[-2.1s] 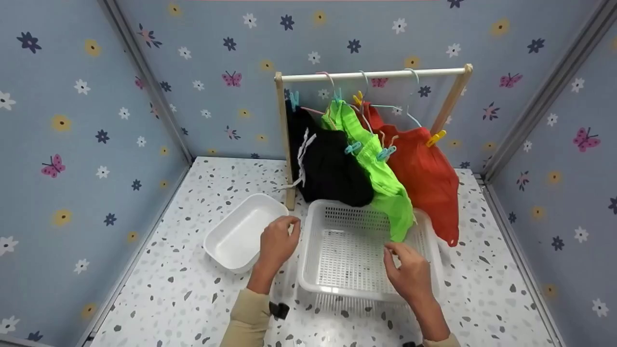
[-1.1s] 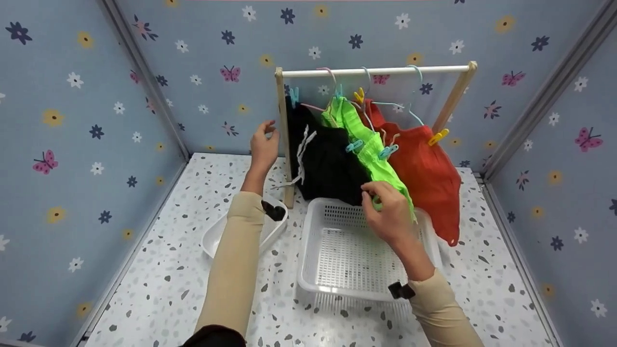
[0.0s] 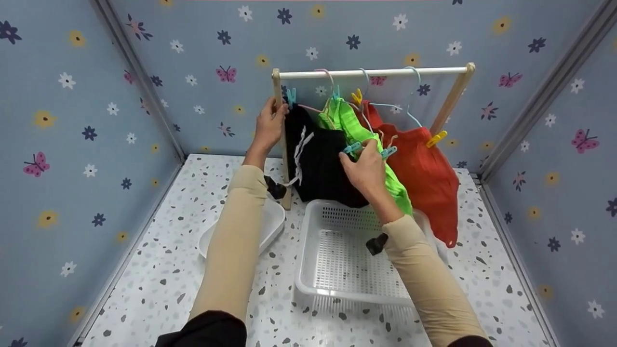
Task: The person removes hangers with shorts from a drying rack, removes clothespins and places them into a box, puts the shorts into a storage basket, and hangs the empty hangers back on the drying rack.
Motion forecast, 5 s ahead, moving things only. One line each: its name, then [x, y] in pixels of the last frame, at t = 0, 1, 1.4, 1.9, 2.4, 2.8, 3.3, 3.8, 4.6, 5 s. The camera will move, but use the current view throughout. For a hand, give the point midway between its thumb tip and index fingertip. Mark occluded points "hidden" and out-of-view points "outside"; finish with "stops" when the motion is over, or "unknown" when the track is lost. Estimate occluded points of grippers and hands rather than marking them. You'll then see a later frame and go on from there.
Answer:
black shorts with white drawstring: [324, 165] [327, 167] [334, 162] [349, 171] [370, 185] [387, 205] [390, 213] [394, 221] [389, 228] [388, 233]
pink wire hanger: [328, 110] [329, 112] [335, 104] [352, 108] [377, 124] [386, 136] [396, 156] [404, 168] [396, 185] [394, 192]
teal clothespin: [291, 96] [288, 103] [292, 100] [305, 104] [312, 122] [311, 137] [314, 160] [319, 176] [316, 197] [317, 202]
teal clothespin: [353, 148] [357, 146] [368, 139] [392, 146] [425, 164] [440, 176] [453, 185] [458, 192] [449, 200] [446, 206]
left hand: [280, 101] [278, 102] [280, 100] [280, 101] [280, 101] [281, 101] [280, 101] [280, 102] [273, 107] [267, 137]
right hand: [345, 145] [342, 144] [353, 140] [375, 147] [402, 161] [414, 172] [423, 182] [430, 191] [422, 202] [421, 207]

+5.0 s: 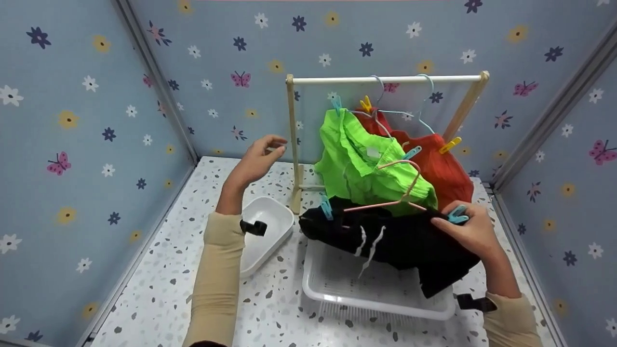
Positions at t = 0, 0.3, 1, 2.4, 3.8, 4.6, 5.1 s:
black shorts with white drawstring: [397, 240] [397, 242] [394, 246] [387, 253] stops
pink wire hanger: [404, 199] [406, 203] [405, 213] [393, 231] [388, 238] stops
teal clothespin: [327, 207] [328, 211] [328, 222] [329, 254] [323, 253] [277, 228] [262, 229]
teal clothespin: [457, 215] [459, 220] [455, 230] [446, 244] [442, 247] stops
left hand: [279, 142] [286, 179] [305, 216] [321, 244] [309, 248] [275, 220] [259, 219]
right hand: [432, 215] [433, 219] [431, 229] [422, 244] [421, 248] stops

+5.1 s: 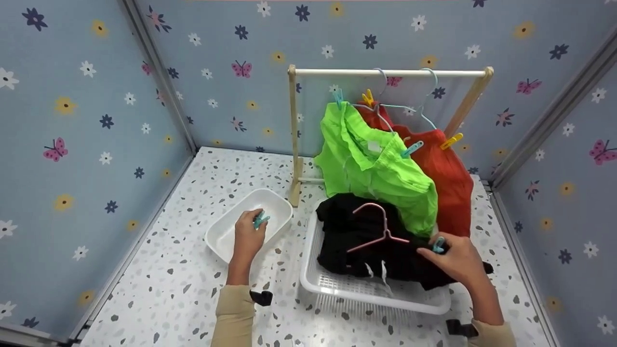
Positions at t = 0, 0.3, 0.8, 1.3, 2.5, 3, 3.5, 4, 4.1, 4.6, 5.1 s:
black shorts with white drawstring: [384, 247] [383, 247] [383, 247] [383, 247] [383, 250] [383, 249] [382, 248] [384, 253] [384, 252] [391, 252] [408, 257]
pink wire hanger: [387, 234] [385, 235] [385, 237] [386, 237] [387, 234] [385, 233] [382, 229] [379, 229] [376, 230] [366, 225] [365, 224]
teal clothespin: [260, 221] [252, 221] [245, 224] [242, 225] hidden hidden [238, 225] stops
teal clothespin: [439, 246] [437, 247] [436, 248] [437, 249] [437, 246] [435, 245] [432, 241] [430, 241] [429, 239] [416, 232] [414, 228]
left hand: [258, 211] [246, 212] [235, 218] [233, 219] [237, 211] [245, 208] [264, 210] [285, 211] [292, 213] [339, 221] [369, 218]
right hand: [418, 246] [417, 246] [417, 247] [420, 248] [425, 250] [431, 249] [438, 248] [445, 248] [444, 247] [441, 240] [444, 237]

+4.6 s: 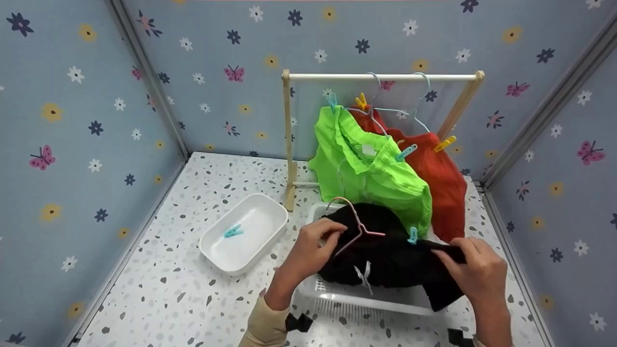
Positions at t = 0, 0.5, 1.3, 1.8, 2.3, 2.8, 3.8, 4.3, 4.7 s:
black shorts with white drawstring: [388, 255] [405, 261] [406, 265] [405, 265] [407, 265] [400, 266] stops
pink wire hanger: [362, 229] [362, 228] [346, 224] [346, 220] [348, 216] [360, 223] [365, 225] stops
teal clothespin: [413, 235] [411, 231] [397, 233] [394, 234] [392, 232] [354, 224] [262, 215] [250, 224] [244, 224]
left hand: [336, 226] [365, 222] [387, 226] [384, 228] [380, 227] [346, 216] [259, 206] [244, 216] [237, 216]
right hand: [437, 243] [440, 240] [426, 240] [423, 240] [426, 240] [431, 242] [436, 245] stops

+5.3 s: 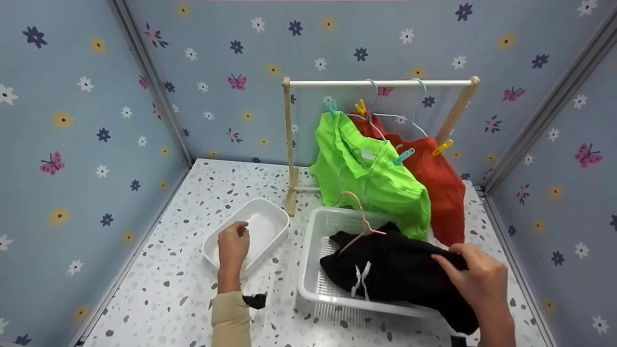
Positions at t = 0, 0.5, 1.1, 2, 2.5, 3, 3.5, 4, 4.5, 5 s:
black shorts with white drawstring: [396, 269] [395, 269] [395, 267] [403, 259] [397, 250] [388, 243] [382, 248] [377, 250] [365, 253] [359, 259]
pink wire hanger: [367, 227] [368, 229] [364, 232] [377, 213] [382, 201] [383, 192] [372, 195] [369, 199] [353, 207] [360, 216]
left hand: [241, 222] [251, 231] [272, 238] [300, 231] [308, 210] [300, 193] [305, 199] [315, 206] [319, 213] [324, 223]
right hand: [435, 250] [431, 249] [434, 253] [460, 248] [464, 242] [454, 237] [437, 229] [430, 230] [411, 232] [381, 224]

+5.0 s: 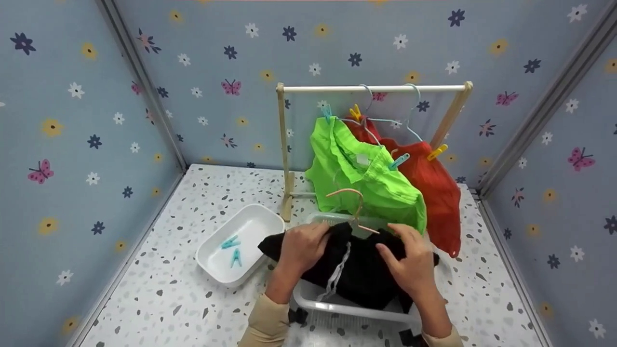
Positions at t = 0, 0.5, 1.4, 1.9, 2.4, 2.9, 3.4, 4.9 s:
pink wire hanger: [356, 223] [353, 230] [342, 227] [335, 220] [338, 218] [342, 212] [346, 208] [388, 233]
left hand: [319, 229] [317, 235] [306, 235] [302, 231] [305, 228] [309, 223] [313, 220] [347, 233]
right hand: [376, 231] [367, 235] [397, 245] [406, 244] [414, 247] [430, 247] [431, 253] [391, 235]

